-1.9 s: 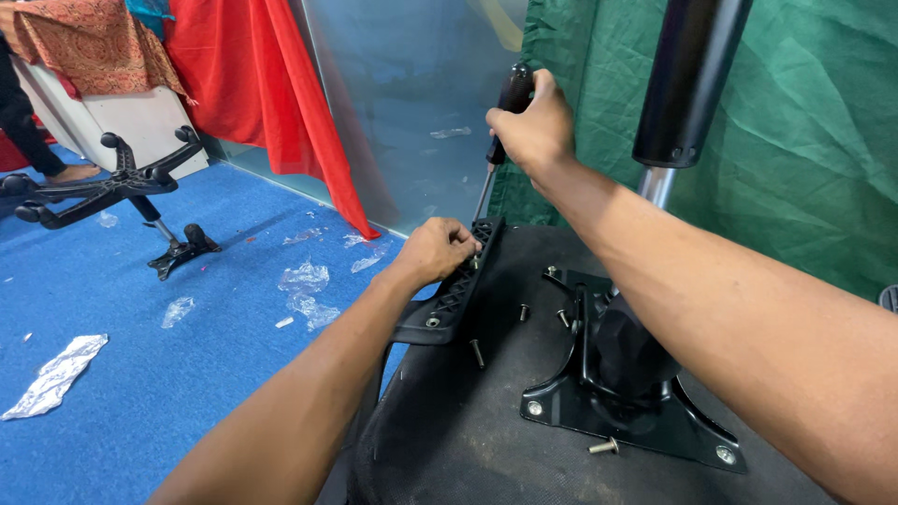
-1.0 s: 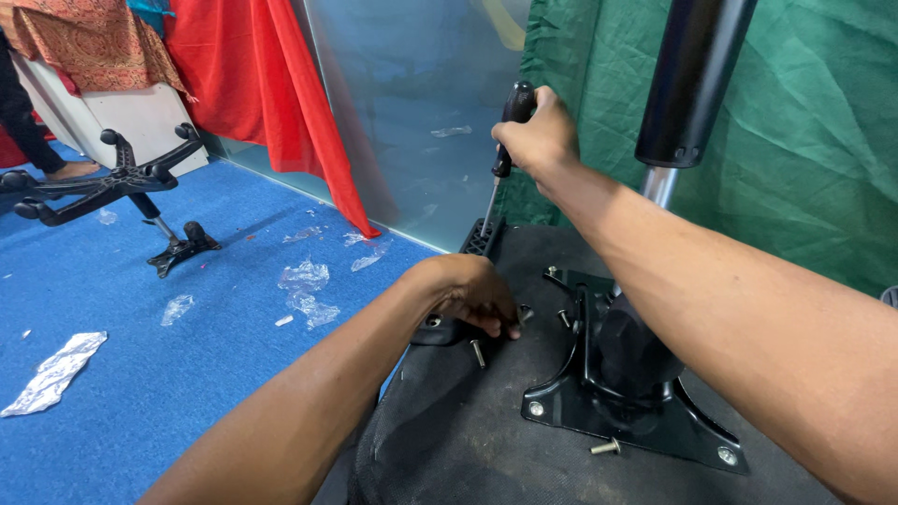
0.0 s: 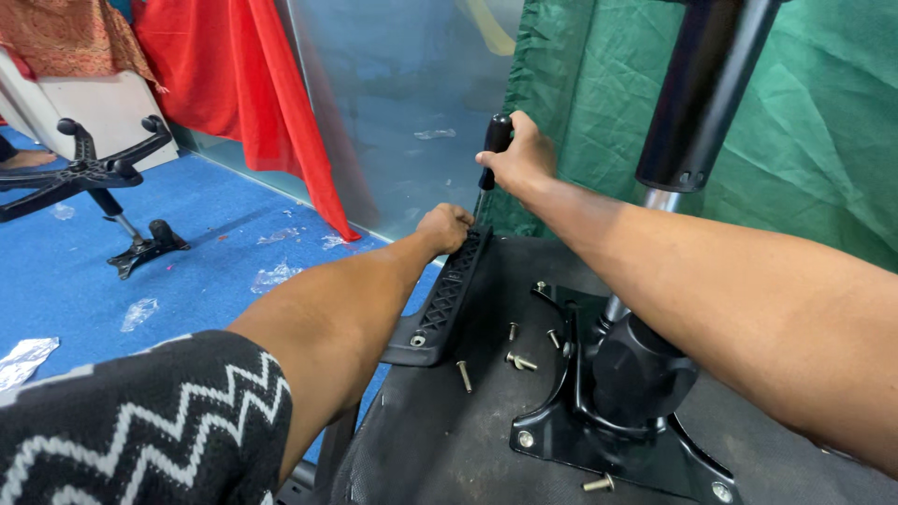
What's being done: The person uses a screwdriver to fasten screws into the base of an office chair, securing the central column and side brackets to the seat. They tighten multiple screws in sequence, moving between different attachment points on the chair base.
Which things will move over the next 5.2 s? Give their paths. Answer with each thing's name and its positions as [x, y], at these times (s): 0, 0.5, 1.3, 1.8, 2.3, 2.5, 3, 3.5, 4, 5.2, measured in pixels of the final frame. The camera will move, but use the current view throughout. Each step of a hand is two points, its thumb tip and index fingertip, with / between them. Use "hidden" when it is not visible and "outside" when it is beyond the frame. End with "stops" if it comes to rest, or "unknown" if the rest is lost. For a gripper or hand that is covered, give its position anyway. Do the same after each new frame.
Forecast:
right hand: [478, 158]/[505, 133] [482, 157]/[503, 129] [478, 139]/[497, 113] [458, 139]/[485, 107] [458, 138]/[478, 117] [470, 131]/[487, 114] [484, 128]/[496, 114] [484, 126]/[490, 111] [479, 126]/[485, 110] [489, 125]/[507, 109]

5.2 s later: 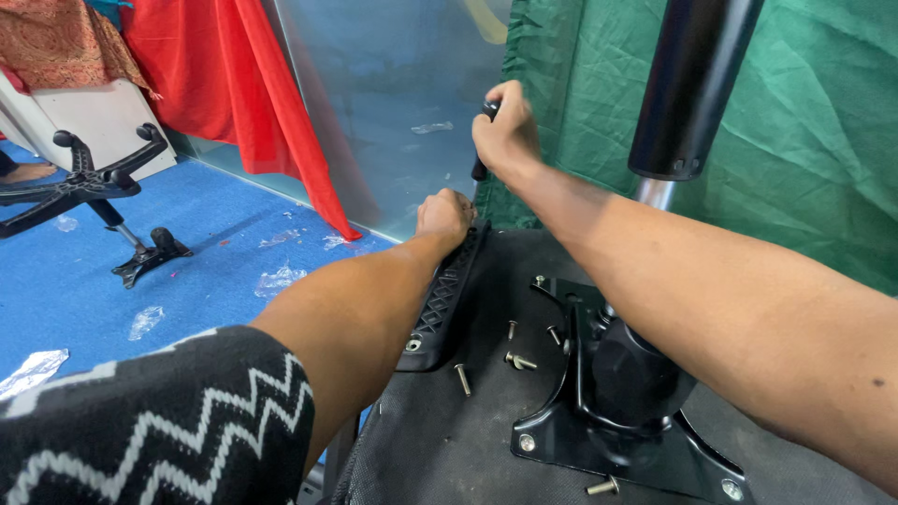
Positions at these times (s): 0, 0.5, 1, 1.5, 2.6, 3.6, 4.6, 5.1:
left hand: [468, 210]/[471, 212] [478, 203]/[474, 202] [477, 207]/[471, 211] [481, 214]/[466, 210] [484, 198]/[476, 199] [489, 198]/[483, 202] [486, 213]/[471, 209] [482, 175]/[486, 179]
right hand: [479, 113]/[497, 95] [479, 116]/[492, 90] [483, 118]/[484, 89] [485, 118]/[495, 90] [479, 111]/[494, 75] [492, 107]/[499, 83] [488, 103]/[492, 78] [479, 98]/[490, 78]

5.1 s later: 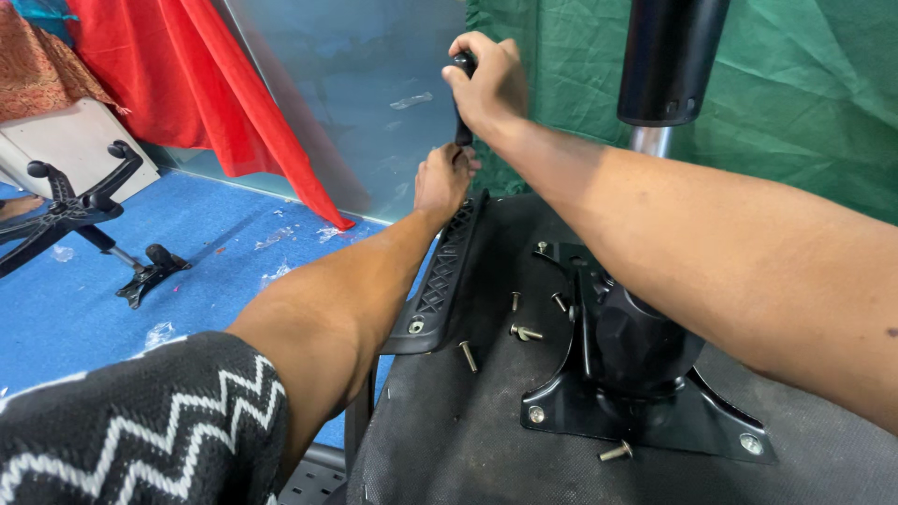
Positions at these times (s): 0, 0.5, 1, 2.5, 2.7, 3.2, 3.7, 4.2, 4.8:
left hand: [464, 152]/[469, 156] [480, 138]/[474, 121] [485, 138]/[478, 126] [472, 139]/[461, 131] [474, 139]/[475, 128] [471, 142]/[469, 126] [471, 152]/[455, 130] [471, 148]/[446, 139] [472, 148]/[457, 141]
right hand: [448, 70]/[457, 47] [469, 66]/[471, 44] [453, 86]/[473, 70] [452, 88]/[469, 65] [467, 78]/[467, 58] [458, 79]/[466, 60] [453, 84]/[465, 55] [450, 88]/[463, 59] [455, 88]/[472, 66]

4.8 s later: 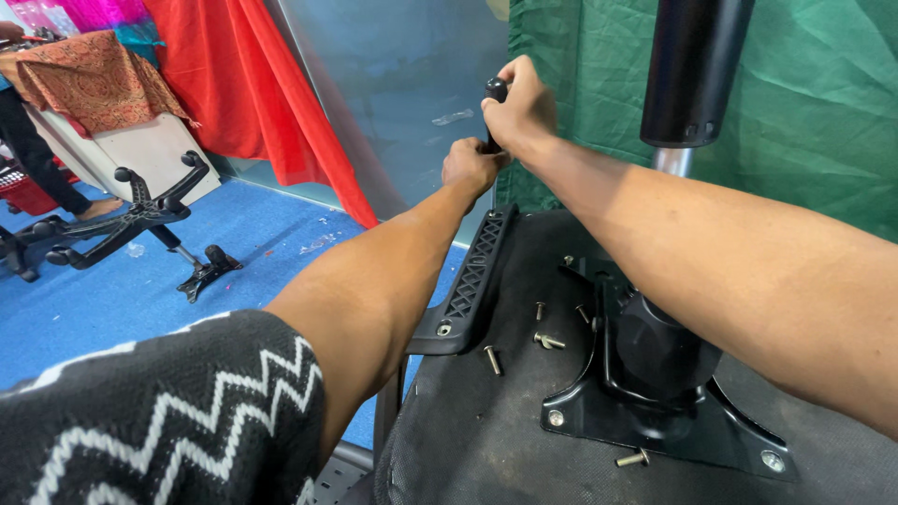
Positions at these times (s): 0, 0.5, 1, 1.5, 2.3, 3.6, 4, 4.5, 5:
black-handled screwdriver: [492, 143] [490, 144] [493, 144] [488, 143] [496, 142] [519, 197] [669, 333] [788, 416] outside
silver screw: [494, 212] [494, 212] [494, 212] [494, 212] [496, 211] [512, 286] [531, 316] [556, 356] [584, 400]
left hand: [506, 158]/[492, 151] [507, 162]/[481, 153] [508, 162]/[488, 158] [504, 161]/[478, 153] [496, 216]/[490, 207] [509, 277]/[499, 281] [573, 385]/[565, 365] [600, 412]/[586, 382] [596, 413]/[569, 351]
right hand: [491, 101]/[509, 80] [480, 109]/[499, 79] [478, 109]/[495, 74] [472, 111]/[489, 80] [484, 103]/[500, 82] [506, 154]/[534, 89] [697, 279]/[712, 206] [872, 388]/outside [861, 493]/outside

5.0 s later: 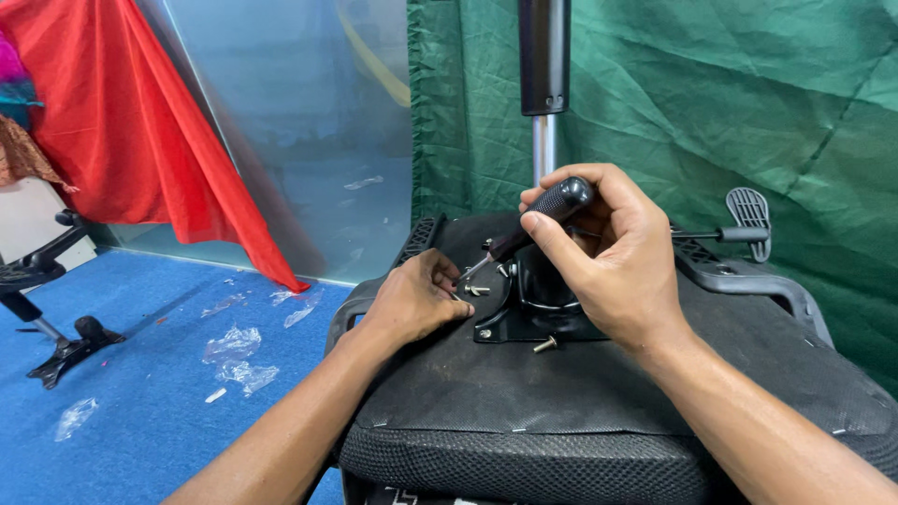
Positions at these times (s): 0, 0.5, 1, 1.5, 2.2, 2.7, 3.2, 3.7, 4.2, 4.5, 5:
black-handled screwdriver: [519, 237] [566, 223] [814, 155] [828, 177] [852, 168] [831, 171] [820, 170] [807, 168] [796, 158] [788, 151] [810, 151]
silver screw: [460, 300] [487, 292] stops
left hand: [469, 312]/[452, 281] [482, 271]/[476, 235] [531, 193]/[530, 186] [618, 257]/[587, 210] [614, 259]/[584, 211] [672, 141]/[670, 132] [770, 221]/[776, 206] [795, 200]/[797, 195] [795, 192]/[789, 183] [809, 167]/[800, 170] [827, 173]/[796, 177]
right hand: [533, 217]/[545, 185] [613, 190]/[631, 173] outside outside [893, 88]/outside [846, 101]/[893, 67] [829, 103]/[862, 78] [814, 97]/[851, 63] [806, 92]/[807, 61] [810, 92]/[791, 67] [811, 83]/[844, 64]

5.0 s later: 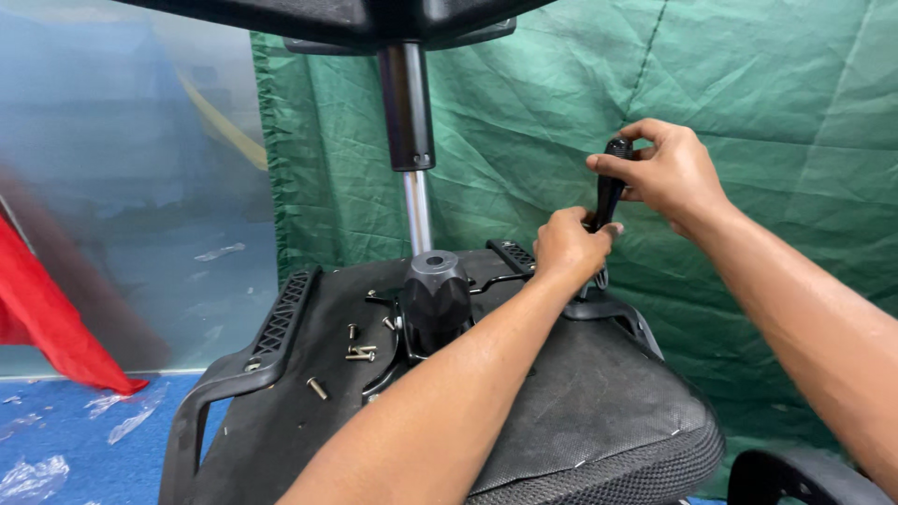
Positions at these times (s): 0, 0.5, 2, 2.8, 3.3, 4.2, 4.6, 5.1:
left hand: [617, 229]/[600, 232] [608, 213]/[602, 211] [608, 212]/[611, 211] [608, 214]/[602, 194] [628, 218]/[596, 197] [629, 227]/[592, 198] [610, 226]/[607, 225] [605, 237]/[594, 242]
right hand: [593, 165]/[611, 151] [600, 161]/[607, 143] [596, 146]/[578, 150] [591, 161]/[583, 160] [588, 164]/[599, 147] [595, 142]/[608, 148] [597, 129]/[590, 151] [561, 136]/[562, 155]

